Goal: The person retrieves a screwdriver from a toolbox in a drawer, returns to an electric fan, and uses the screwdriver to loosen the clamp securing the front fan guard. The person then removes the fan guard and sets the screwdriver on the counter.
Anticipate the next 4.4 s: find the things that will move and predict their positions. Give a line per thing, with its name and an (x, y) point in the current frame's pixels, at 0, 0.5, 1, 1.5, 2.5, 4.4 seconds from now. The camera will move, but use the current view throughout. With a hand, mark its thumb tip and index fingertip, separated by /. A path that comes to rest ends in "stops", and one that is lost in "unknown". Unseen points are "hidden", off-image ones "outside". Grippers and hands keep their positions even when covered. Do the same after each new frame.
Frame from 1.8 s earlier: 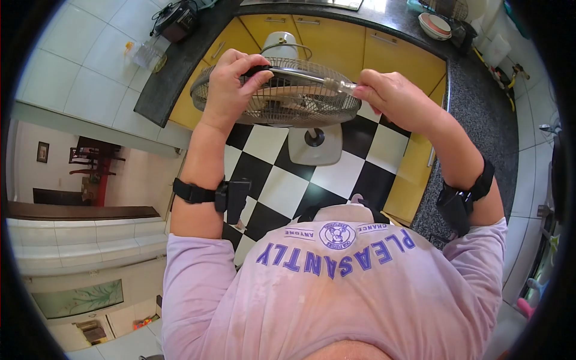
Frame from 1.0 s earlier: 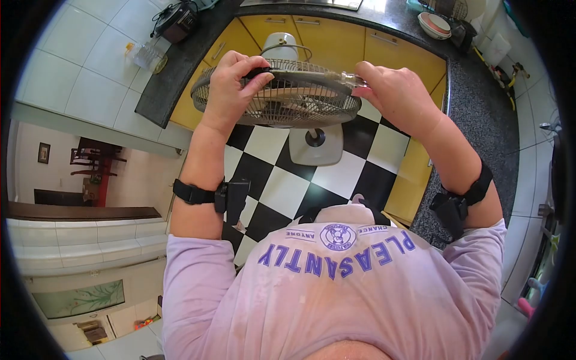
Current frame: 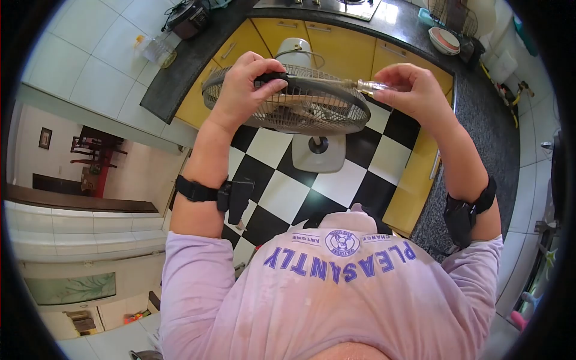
right hand: (376, 89)/(381, 78) (374, 86)/(383, 74) (372, 93)/(380, 92) (372, 95)/(375, 110) (371, 96)/(383, 88) (372, 95)/(376, 94)

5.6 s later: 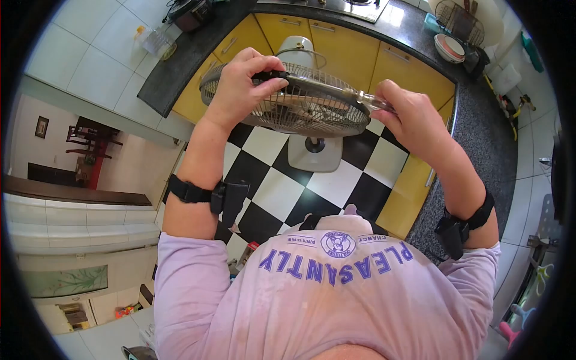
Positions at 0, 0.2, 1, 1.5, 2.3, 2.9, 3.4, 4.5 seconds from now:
left hand: (282, 81)/(280, 67) (283, 80)/(281, 67) (269, 80)/(278, 64) stops
right hand: (373, 107)/(382, 103) (380, 97)/(386, 89) (382, 102)/(388, 97) (380, 106)/(385, 112) (379, 103)/(382, 121) (385, 111)/(382, 113) (385, 101)/(385, 93) (383, 99)/(388, 86)

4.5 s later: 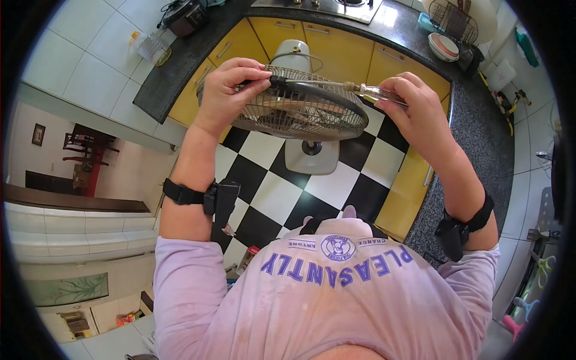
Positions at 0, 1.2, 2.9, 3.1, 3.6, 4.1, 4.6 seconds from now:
clear-handled screwdriver: (347, 86) (349, 102) (349, 95) (349, 89) (347, 97) (349, 88) (348, 91)
right hand: (382, 101)/(386, 88) (368, 113)/(383, 129) (379, 109)/(381, 109) (381, 101)/(382, 87) (370, 111)/(378, 105) (375, 100)/(386, 84) (381, 101)/(383, 94)

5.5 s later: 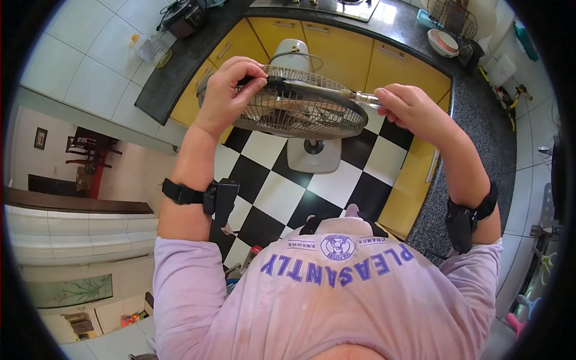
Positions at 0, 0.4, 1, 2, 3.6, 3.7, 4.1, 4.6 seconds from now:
right hand: (376, 91)/(383, 107) (380, 87)/(384, 84) (379, 89)/(387, 86) (381, 92)/(384, 81) (378, 103)/(382, 94) (378, 93)/(378, 105) (375, 98)/(380, 98) (377, 93)/(382, 116)

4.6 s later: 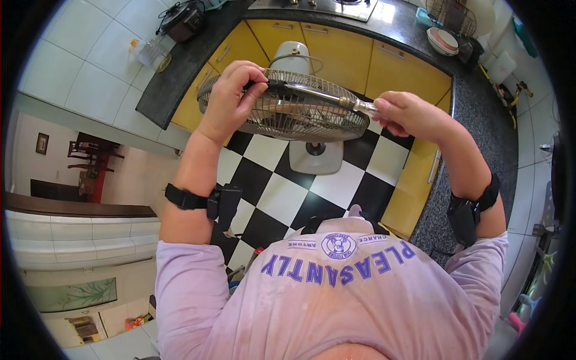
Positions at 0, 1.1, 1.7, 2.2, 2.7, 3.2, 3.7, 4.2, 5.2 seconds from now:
clear-handled screwdriver: (344, 101) (344, 88) (342, 92) (344, 100) (344, 91) (341, 91) (341, 97) (343, 101) (351, 95)
right hand: (376, 96)/(382, 118) (377, 93)/(387, 83) (377, 102)/(383, 94) (375, 101)/(377, 119) (380, 91)/(387, 89) (374, 102)/(375, 90) (366, 104)/(372, 102) (368, 98)/(377, 115) (381, 99)/(382, 98)

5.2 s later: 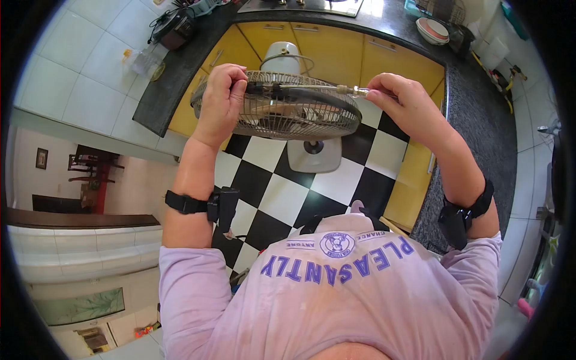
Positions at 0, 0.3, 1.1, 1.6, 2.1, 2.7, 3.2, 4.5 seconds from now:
clear-handled screwdriver: (340, 89) (348, 101) (355, 99) (352, 92) (471, 205) (475, 217) (488, 218) (500, 122)
front wire fan guard: (277, 122) (276, 127) (284, 130) (294, 187) (294, 187) (294, 187) hidden hidden
black fan guard clamp ring: (276, 92) (279, 92) (350, 67) (273, 150) (273, 150) hidden hidden hidden
small clamp screw: hidden hidden hidden hidden hidden (392, 170) (464, 192) hidden
left hand: (246, 79)/(243, 75) (252, 81)/(251, 76) (272, 89)/(273, 91) (277, 93)/(279, 96) (281, 91)/(282, 93) (394, 162)/(396, 160) (466, 187)/(466, 185) (484, 83)/(483, 77)
right hand: (370, 91)/(372, 90) (366, 103)/(365, 104) (363, 113)/(350, 113) (362, 110)/(350, 106) (465, 211)/(466, 211) (473, 224)/(473, 229) (486, 225)/(485, 229) (501, 125)/(497, 129)

